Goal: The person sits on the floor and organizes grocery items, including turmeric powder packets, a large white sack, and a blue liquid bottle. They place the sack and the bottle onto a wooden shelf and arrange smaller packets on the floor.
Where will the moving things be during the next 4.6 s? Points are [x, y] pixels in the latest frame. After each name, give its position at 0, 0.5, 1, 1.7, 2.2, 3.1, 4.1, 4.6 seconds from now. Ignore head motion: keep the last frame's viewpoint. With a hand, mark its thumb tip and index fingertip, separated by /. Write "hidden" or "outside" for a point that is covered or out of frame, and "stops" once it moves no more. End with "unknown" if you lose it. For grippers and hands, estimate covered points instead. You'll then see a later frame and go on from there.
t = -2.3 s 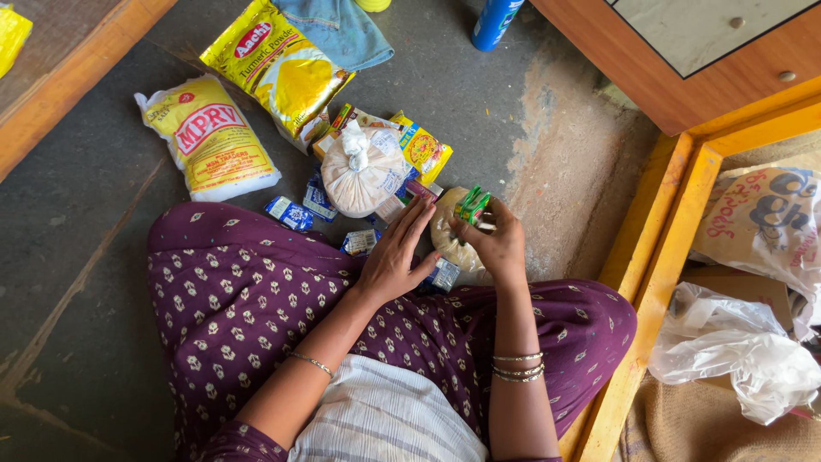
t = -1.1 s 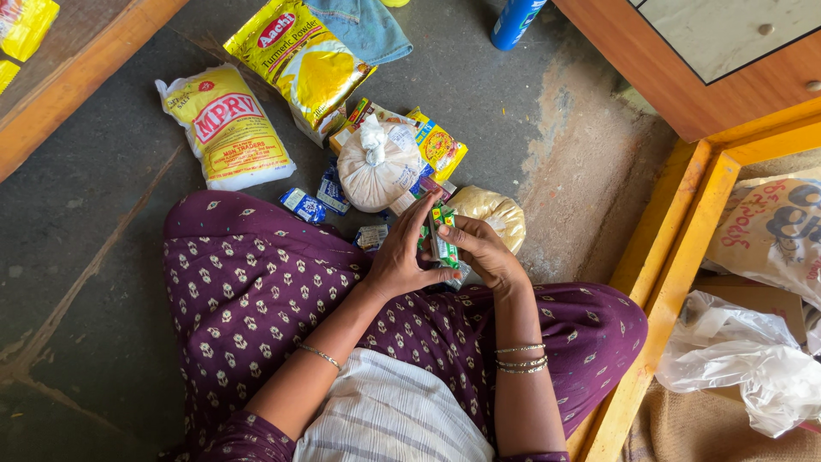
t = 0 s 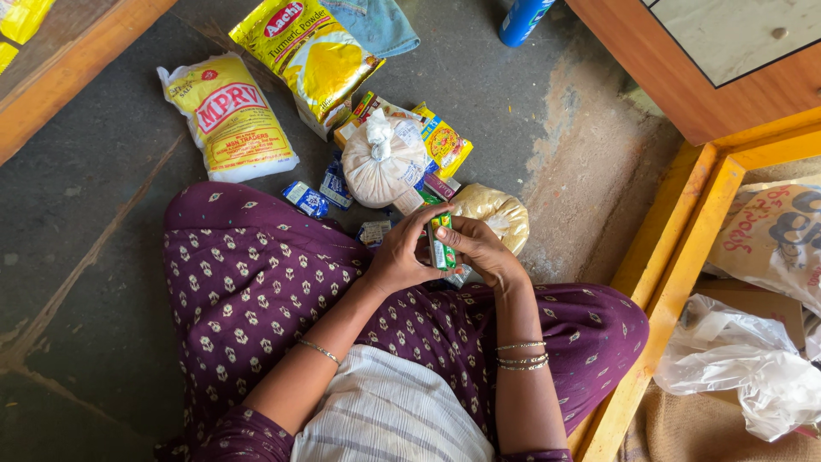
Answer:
bunch of small green packets: [441, 241] [427, 227] [423, 225] [384, 233] [396, 225] hidden [402, 218] [403, 223]
knotted clear bag of tan grain: [491, 219] [489, 221] [521, 211] stops
left hand: [460, 272]/[447, 205] [453, 252]/[427, 195] [449, 248]/[420, 192] [412, 254]/[382, 192] [417, 246]/[394, 190] unknown
right hand: [444, 230]/[432, 229] [457, 213]/[446, 221] [474, 208]/[483, 196] [416, 240]/[423, 198] [421, 247]/[430, 201] [439, 231]/[455, 185] [418, 253]/[425, 190] [424, 254]/[427, 201]

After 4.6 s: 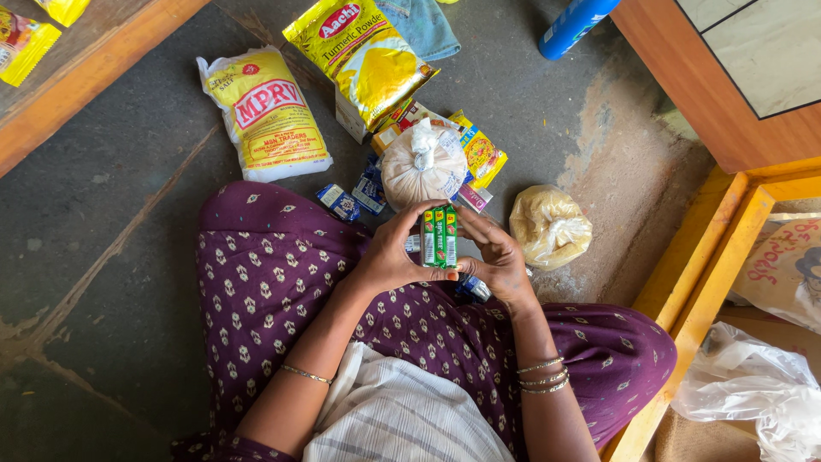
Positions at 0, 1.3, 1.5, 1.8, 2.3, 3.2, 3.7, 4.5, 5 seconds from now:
bunch of small green packets: [439, 236] [436, 238] [435, 239] [439, 240] [451, 253] [450, 258] [450, 260] [467, 246] [470, 231]
left hand: [456, 278]/[443, 202] [459, 274]/[442, 201] [458, 273]/[442, 203] [458, 269]/[443, 205] [452, 272]/[459, 220] [460, 283]/[460, 223] [455, 277]/[461, 226] [471, 296]/[459, 207] [464, 264]/[453, 214]
right hand: [456, 268]/[462, 214] [460, 253]/[454, 240] [461, 254]/[453, 242] [471, 235]/[458, 226] [446, 252]/[435, 235] [440, 257]/[433, 242] [451, 250]/[435, 238] [463, 235]/[456, 222] [454, 226]/[463, 217]

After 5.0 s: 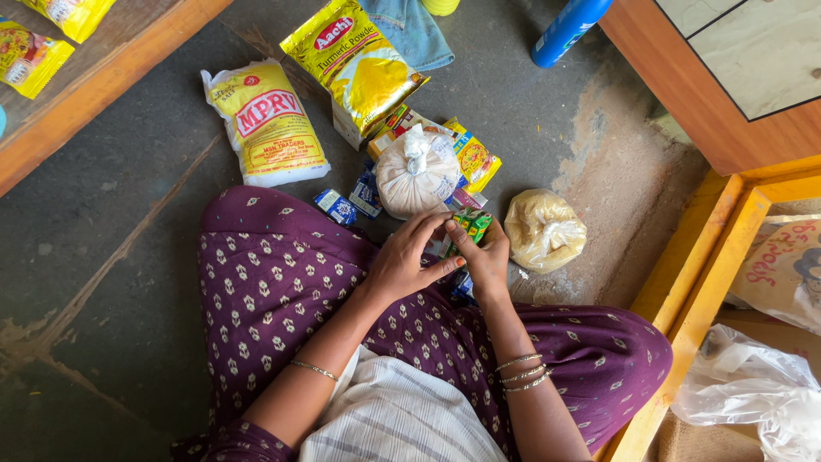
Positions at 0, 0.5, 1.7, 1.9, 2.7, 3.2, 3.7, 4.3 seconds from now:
left hand: [462, 261]/[451, 212] [458, 260]/[449, 215] [450, 245]/[445, 208] [450, 246]/[443, 205] [440, 240]/[432, 200] [445, 243]/[440, 202] [435, 234]/[441, 208] [439, 237]/[439, 217]
right hand: [452, 225]/[461, 216] [493, 213]/[461, 210] [479, 228]/[468, 215] [477, 225]/[472, 215] [480, 219]/[478, 214] [470, 222]/[470, 209] [472, 222]/[469, 206] [469, 222]/[465, 202]

